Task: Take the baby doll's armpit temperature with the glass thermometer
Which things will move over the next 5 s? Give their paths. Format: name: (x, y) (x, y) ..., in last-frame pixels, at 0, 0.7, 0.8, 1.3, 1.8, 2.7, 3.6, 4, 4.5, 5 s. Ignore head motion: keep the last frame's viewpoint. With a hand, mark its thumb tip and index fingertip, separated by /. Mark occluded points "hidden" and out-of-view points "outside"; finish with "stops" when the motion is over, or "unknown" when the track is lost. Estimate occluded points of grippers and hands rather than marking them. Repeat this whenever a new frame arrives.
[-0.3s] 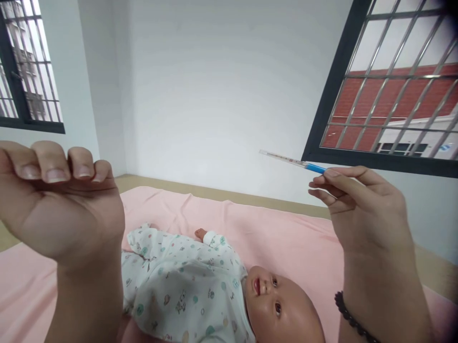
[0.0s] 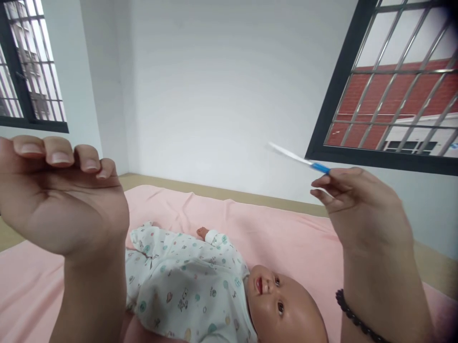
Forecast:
glass thermometer with blue end: (301, 159) (265, 166) (253, 174) (247, 188) (243, 190) (254, 240) stops
white patterned baby onesie: (186, 288) (186, 288) (186, 288) (186, 288) (186, 288) (190, 304) (192, 320) (189, 321) (191, 312) (192, 303)
left hand: (4, 149)/(37, 157) (193, 171)/(194, 154) (208, 190)/(212, 172) (206, 184)/(210, 172) (201, 178)/(203, 191) (235, 283)/(235, 286) (228, 281)/(231, 280) (228, 280)/(229, 280) (221, 280)/(227, 261) (206, 271)/(211, 272)
right hand: (340, 171)/(349, 175) (301, 175)/(309, 176) (295, 185)/(299, 184) (281, 195)/(286, 193) (281, 193)/(285, 210) (258, 241)/(252, 231) (243, 272)/(242, 280) (240, 267)/(244, 273) (237, 248)/(243, 256) (238, 274)/(231, 268)

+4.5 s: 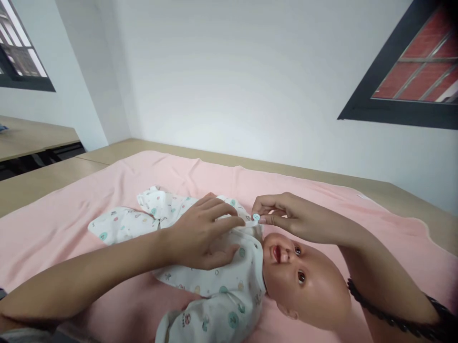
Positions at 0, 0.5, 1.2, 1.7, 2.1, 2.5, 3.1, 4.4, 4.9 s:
white patterned baby onesie: (202, 273) (202, 264) (201, 266) (202, 269) (202, 275) (208, 275) (202, 260) (188, 264) (184, 249)
left hand: (236, 248)/(243, 230) (218, 237)/(224, 239) (215, 237)/(221, 236) (219, 231)/(222, 231) (222, 239)/(224, 236) (212, 253)/(213, 252) (192, 237)/(203, 229) (186, 270)/(204, 240) (197, 194)/(201, 181)
right hand: (256, 217)/(261, 225) (255, 243)/(245, 235) (231, 236)/(235, 243) (231, 233)/(236, 245) (227, 239)/(226, 246) (236, 220)/(240, 227) (232, 224)/(233, 222) (246, 238)/(252, 254) (253, 211)/(254, 213)

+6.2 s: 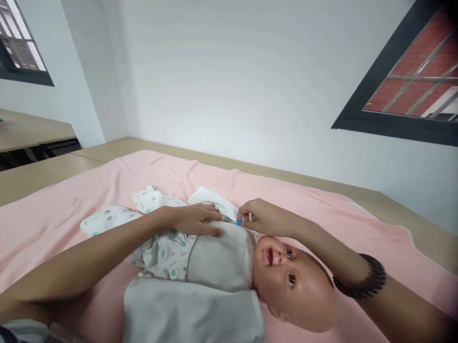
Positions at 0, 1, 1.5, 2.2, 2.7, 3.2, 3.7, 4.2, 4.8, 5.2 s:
white patterned baby onesie: (179, 257) (179, 257) (179, 249) (180, 247) (177, 248) (179, 251) (180, 250) (193, 258) (186, 238) (183, 240)
left hand: (224, 233)/(219, 231) (220, 217)/(218, 214) (202, 192)/(198, 186) (206, 191)/(200, 195) (165, 215)/(168, 219) unknown
right hand: (251, 222)/(243, 227) (234, 210)/(226, 210) (227, 216)/(227, 211) (228, 207)/(226, 198) (241, 248)/(231, 250) (225, 333)/(211, 317) (254, 307)/(231, 298) (250, 246)/(247, 257) (254, 248)/(246, 254) (250, 244)/(249, 252)

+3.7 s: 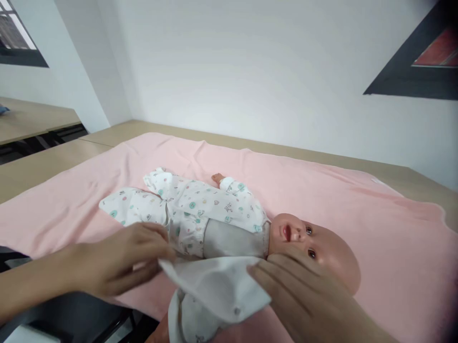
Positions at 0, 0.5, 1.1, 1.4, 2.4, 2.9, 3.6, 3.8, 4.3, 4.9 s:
white patterned baby onesie: (195, 229) (208, 235) (200, 218) (197, 219) (204, 232) stops
left hand: (160, 261)/(177, 269) (199, 207)/(200, 191) (258, 243)/(261, 230) (257, 233)/(258, 229) (239, 182)/(242, 168) (229, 176)/(220, 188) (227, 182)/(218, 189) stops
right hand: (276, 282)/(250, 273) (268, 225)/(265, 235) (273, 227)/(264, 233) (269, 223)/(266, 230) (271, 180)/(257, 188) (253, 198)/(248, 194) (277, 190)/(250, 206) (253, 201)/(249, 200) (251, 207)/(251, 197) (253, 198)/(246, 193)

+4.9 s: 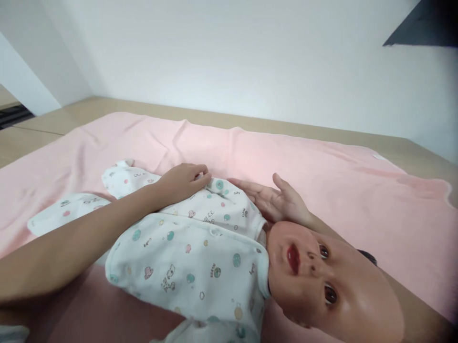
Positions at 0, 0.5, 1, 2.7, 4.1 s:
right hand: (245, 197)/(236, 188) (261, 193)/(222, 192) (279, 189)/(243, 192) (263, 190)/(234, 188) (263, 182)/(237, 191)

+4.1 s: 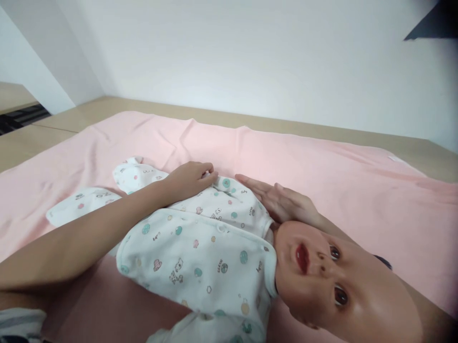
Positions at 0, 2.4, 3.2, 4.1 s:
right hand: (272, 181)/(245, 190) (271, 176)/(237, 183) (274, 178)/(238, 183) unknown

